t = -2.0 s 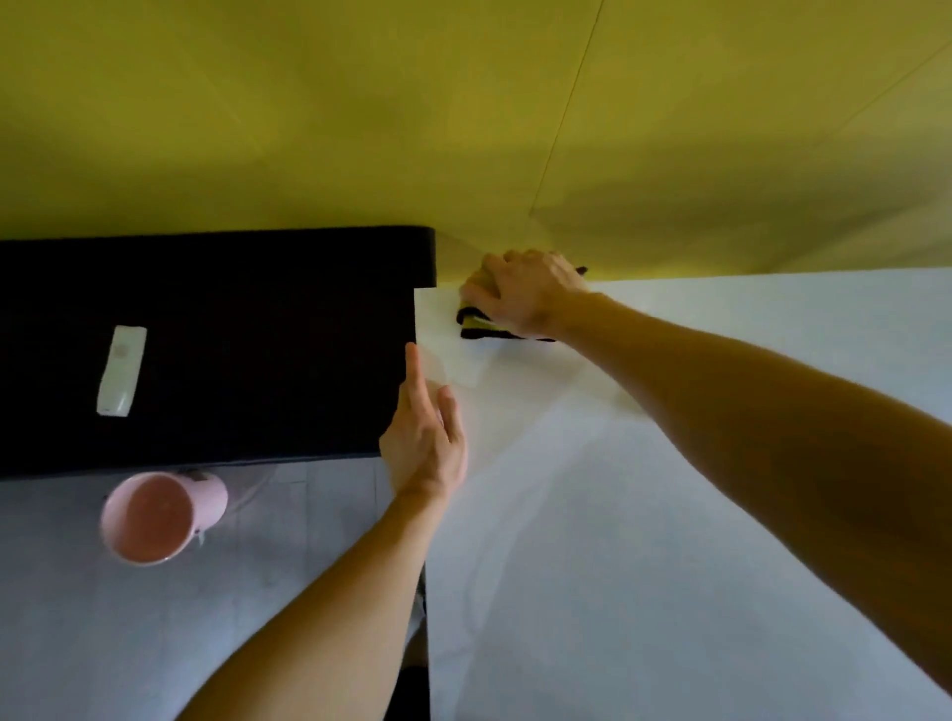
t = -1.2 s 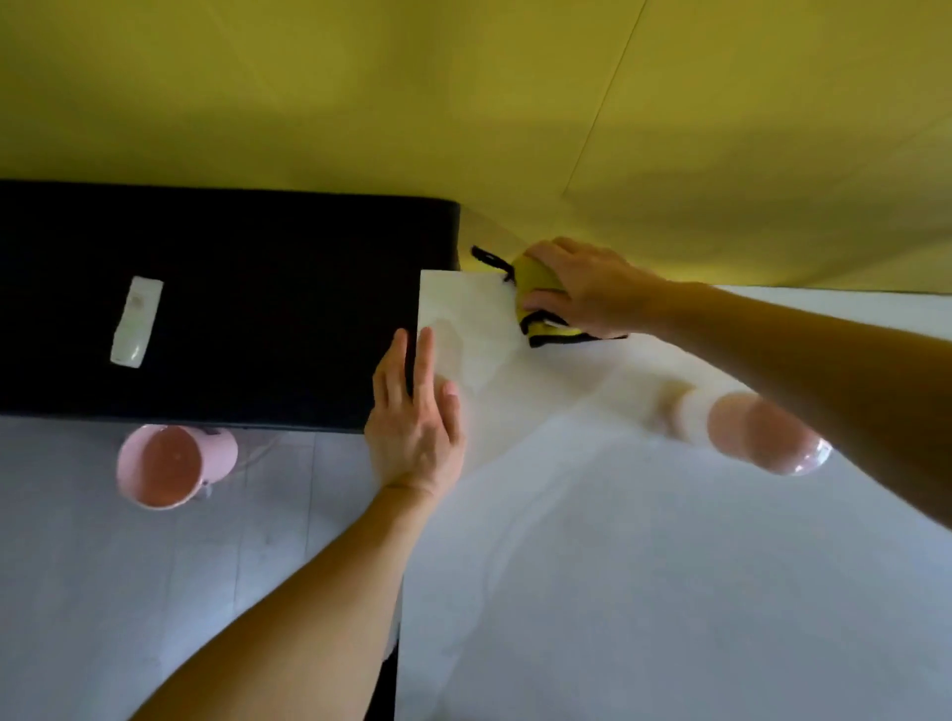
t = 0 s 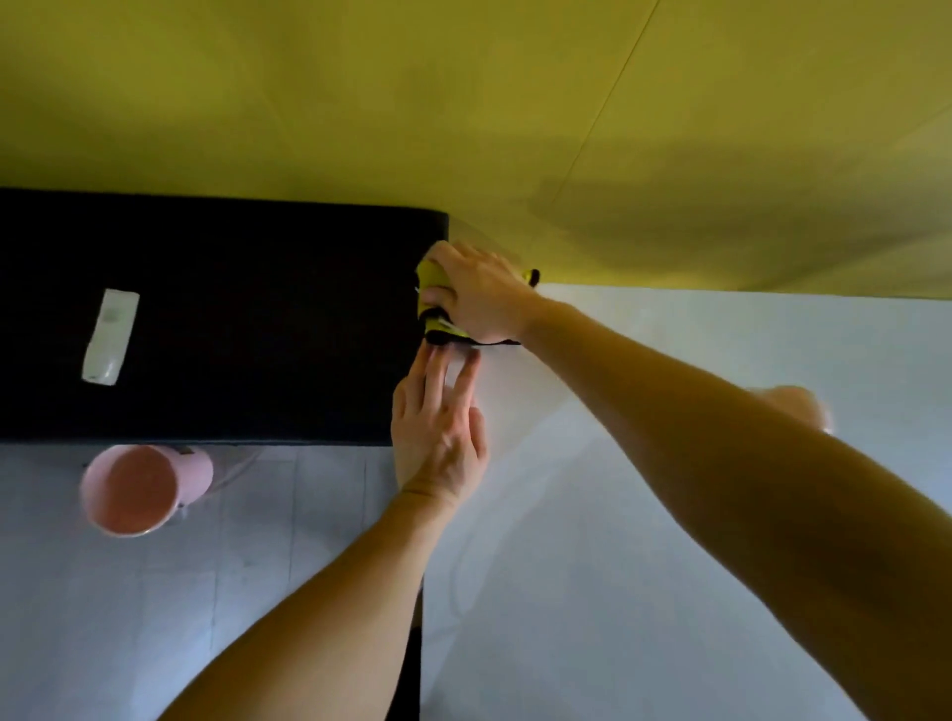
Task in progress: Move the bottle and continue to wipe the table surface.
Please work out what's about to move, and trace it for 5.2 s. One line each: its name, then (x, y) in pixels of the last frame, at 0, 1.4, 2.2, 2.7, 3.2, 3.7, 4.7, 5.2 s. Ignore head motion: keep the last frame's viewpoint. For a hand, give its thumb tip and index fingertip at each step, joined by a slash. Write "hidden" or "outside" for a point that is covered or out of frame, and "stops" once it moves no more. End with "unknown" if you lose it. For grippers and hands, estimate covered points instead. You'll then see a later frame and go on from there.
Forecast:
yellow cloth with black trim: (461, 302) (647, 301) (933, 308) (861, 310) (782, 305) (765, 306) outside (881, 310)
left hand: (468, 400)/(468, 349) (601, 415)/(606, 314) (594, 444)/(659, 324) (613, 439)/(671, 319) (629, 422)/(704, 308) (883, 328)/(895, 297) (817, 400)/(811, 351) (819, 401)/(810, 353)
right hand: (427, 301)/(433, 274) (630, 301)/(623, 278) (929, 293)/(906, 288) (847, 312)/(844, 288) (765, 301)/(757, 282) (752, 307)/(733, 291) outside (868, 279)/(861, 293)

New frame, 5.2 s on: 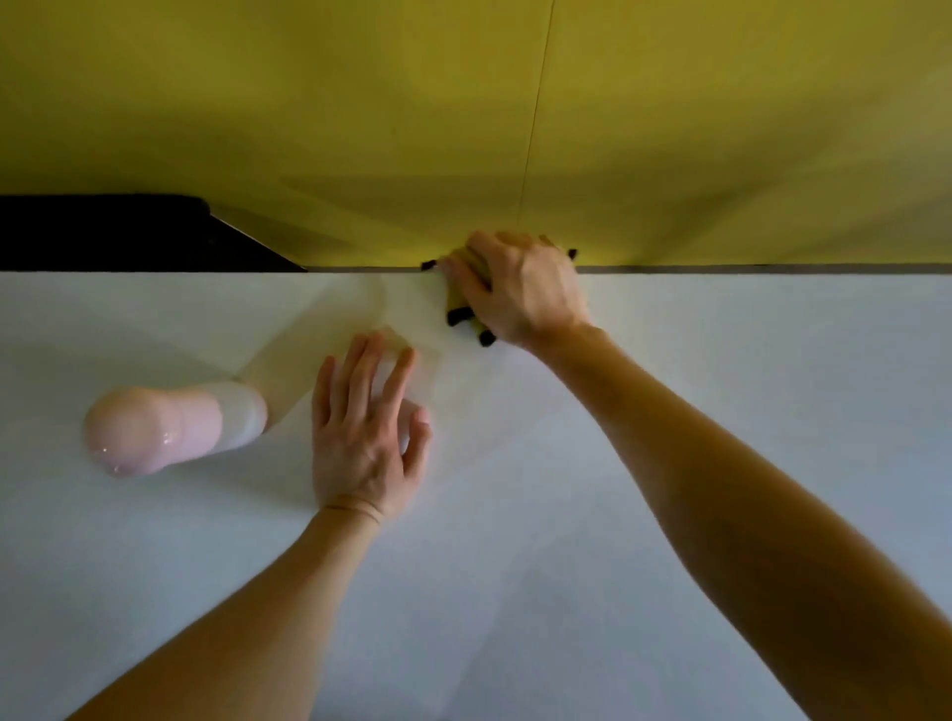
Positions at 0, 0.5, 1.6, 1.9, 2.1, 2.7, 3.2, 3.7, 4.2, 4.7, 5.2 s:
yellow cloth with black trim: (495, 291) (443, 292) (754, 294) (653, 292) outside (873, 291) (722, 292) (706, 291) outside outside outside
left hand: (411, 399)/(395, 345) (412, 397)/(396, 339) (429, 406)/(425, 353) (623, 429)/(596, 371) (683, 417)/(660, 355) (683, 418)/(659, 359) (681, 418)/(662, 358) (683, 416)/(661, 357) (688, 416)/(660, 355) outside/(943, 348) (944, 406)/(927, 351)
right hand: (452, 256)/(484, 272) (379, 260)/(411, 279) (732, 249)/(743, 276) (626, 266)/(642, 270) outside (843, 260)/(859, 275) (693, 265)/(717, 278) (673, 254)/(683, 278) outside outside outside/(948, 273)

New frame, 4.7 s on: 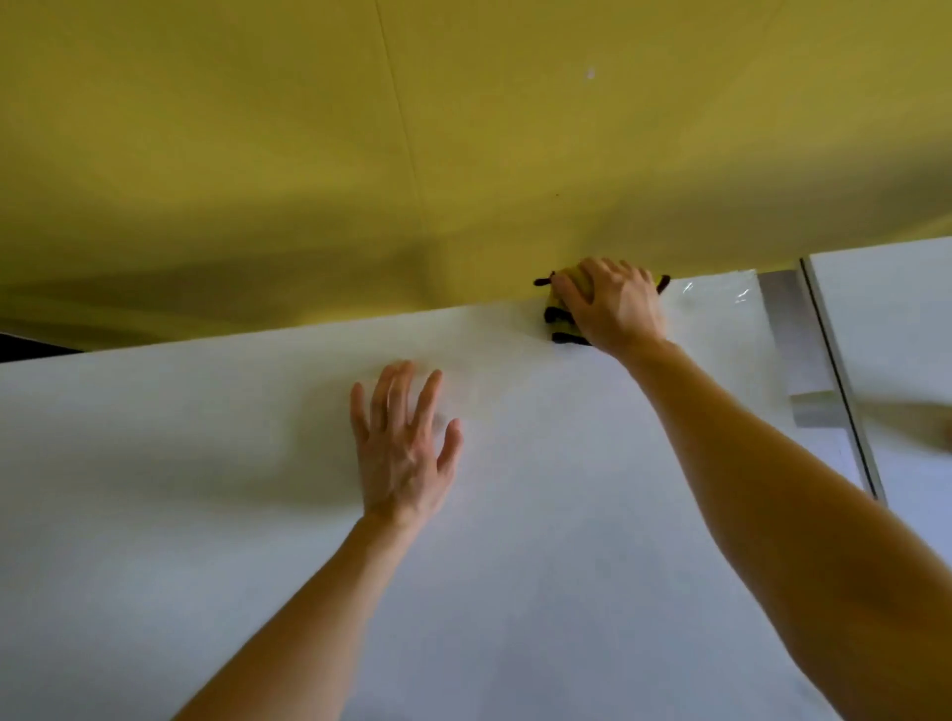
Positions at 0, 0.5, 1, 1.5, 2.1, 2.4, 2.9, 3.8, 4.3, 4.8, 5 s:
yellow cloth with black trim: (592, 305) (452, 327) (424, 326) (520, 313) (572, 309) (674, 294) (696, 293) (797, 436) outside outside outside
left hand: (446, 414)/(426, 370) (445, 416)/(425, 373) (446, 416)/(427, 379) (444, 409)/(430, 370) (452, 412)/(431, 370) (623, 393)/(595, 346) (645, 396)/(633, 350) (644, 398)/(635, 351) outside outside outside
right hand: (566, 275)/(589, 295) (422, 311)/(441, 309) (369, 323)/(401, 319) (478, 285)/(497, 298) (534, 284)/(552, 292) (641, 265)/(662, 279) (668, 265)/(683, 280) (833, 436)/(848, 457) outside outside outside

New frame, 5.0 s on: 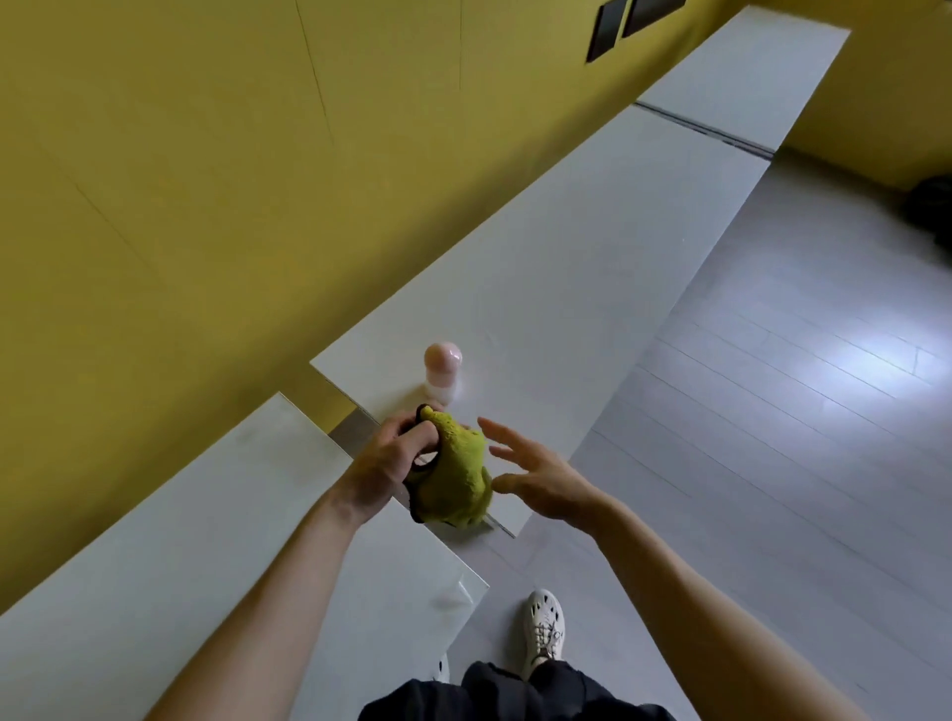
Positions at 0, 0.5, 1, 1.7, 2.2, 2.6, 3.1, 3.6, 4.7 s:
yellow cloth with black trim: (449, 470) (504, 414) (564, 417) (486, 412) (445, 418) (480, 343) (496, 391) (483, 418) (499, 449)
pink bottle with rounded cap: (442, 372) (442, 372) (443, 374) (341, 415) (289, 473) stops
left hand: (441, 433)/(445, 445) (451, 400)/(477, 390) (459, 404)/(422, 359) (353, 426)/(332, 401) (401, 470)/(362, 406) (438, 357)/(429, 349) (453, 444)/(415, 373) (450, 443)/(411, 365) (437, 446)/(411, 366)
right hand: (491, 487)/(476, 424) (556, 407)/(565, 392) (564, 397)/(558, 395) (473, 379)/(454, 389) (454, 384)/(441, 382) (525, 319)/(508, 312) (517, 430)/(510, 413) (454, 437)/(448, 395) (473, 463)/(465, 420)

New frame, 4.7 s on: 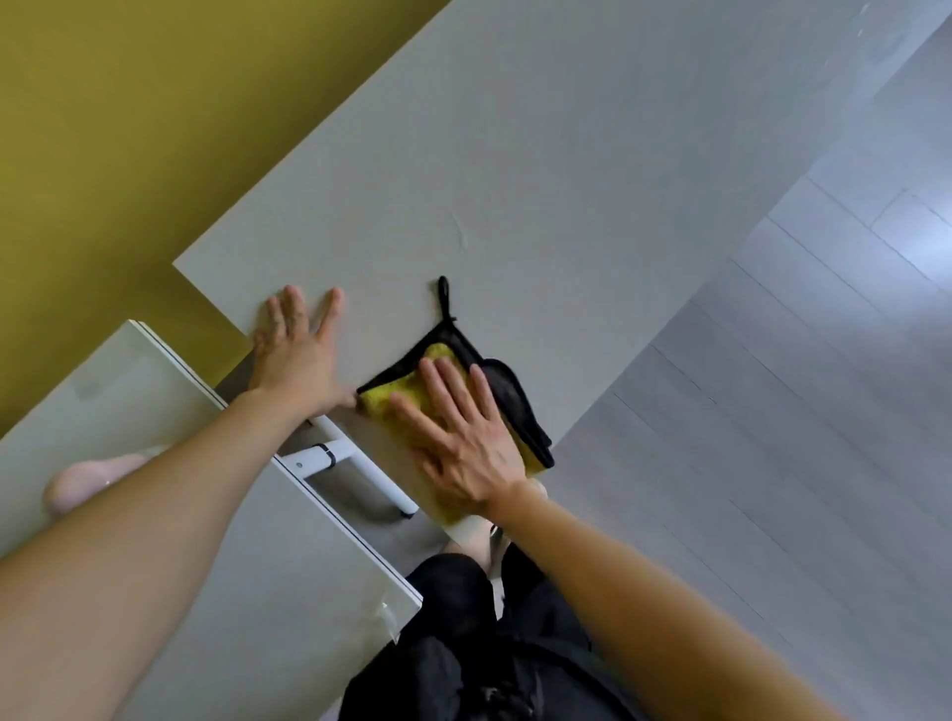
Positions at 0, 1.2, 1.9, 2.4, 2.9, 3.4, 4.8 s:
yellow cloth with black trim: (454, 428) (589, 330) (467, 446) (482, 431) (440, 406) (445, 427) (376, 379)
left hand: (369, 408)/(330, 283) (394, 452)/(377, 315) (401, 455)/(385, 316) (404, 454)/(385, 320) (380, 407)/(352, 286) (381, 431)/(351, 310) (250, 322)/(218, 249)
right hand: (415, 443)/(406, 381) (551, 364)/(548, 301) (405, 468)/(426, 397) (414, 441)/(443, 383) (379, 415)/(412, 348) (393, 444)/(398, 384) (322, 391)/(336, 330)

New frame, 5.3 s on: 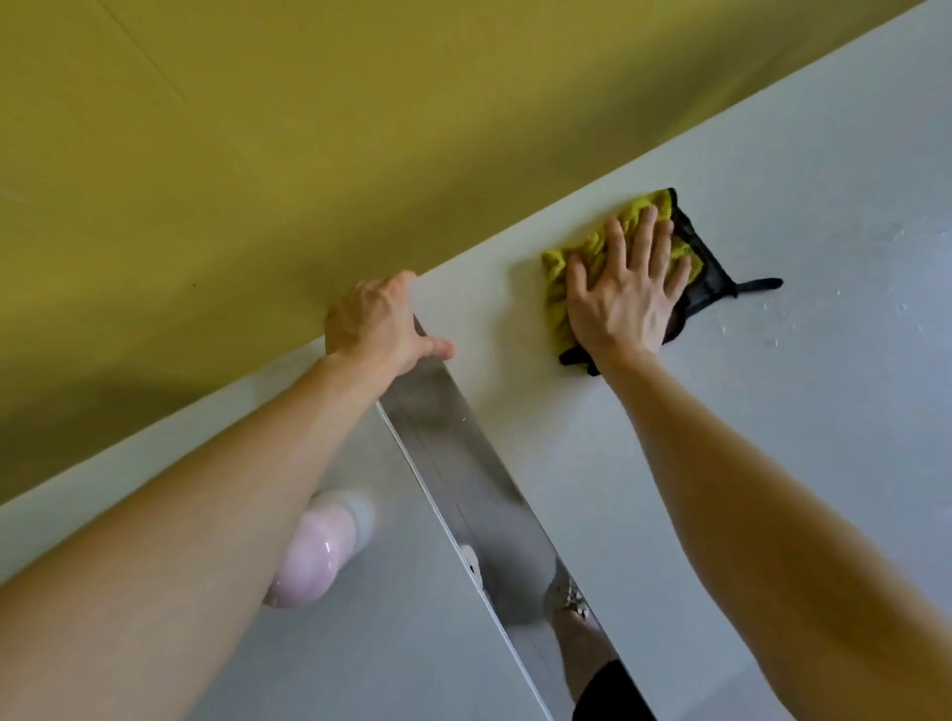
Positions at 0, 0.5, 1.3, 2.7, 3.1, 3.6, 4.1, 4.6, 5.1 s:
yellow cloth with black trim: (632, 278) (542, 264) (497, 341) (623, 389) (629, 312) (649, 220) (693, 199) (705, 191) (772, 182)
left hand: (462, 349)/(411, 283) (456, 350)/(406, 286) (377, 359)/(331, 317) (527, 400)/(513, 245) (543, 403)/(509, 244) (555, 408)/(506, 246) (555, 408)/(524, 238) (550, 410)/(521, 242) (546, 408)/(521, 242)
right hand: (571, 252)/(612, 219) (470, 252)/(501, 211) (447, 347)/(459, 297) (580, 402)/(576, 345) (564, 328)/(583, 267) (595, 219)/(608, 189) (636, 202)/(654, 145) (639, 200)/(659, 158) (707, 173)/(745, 127)

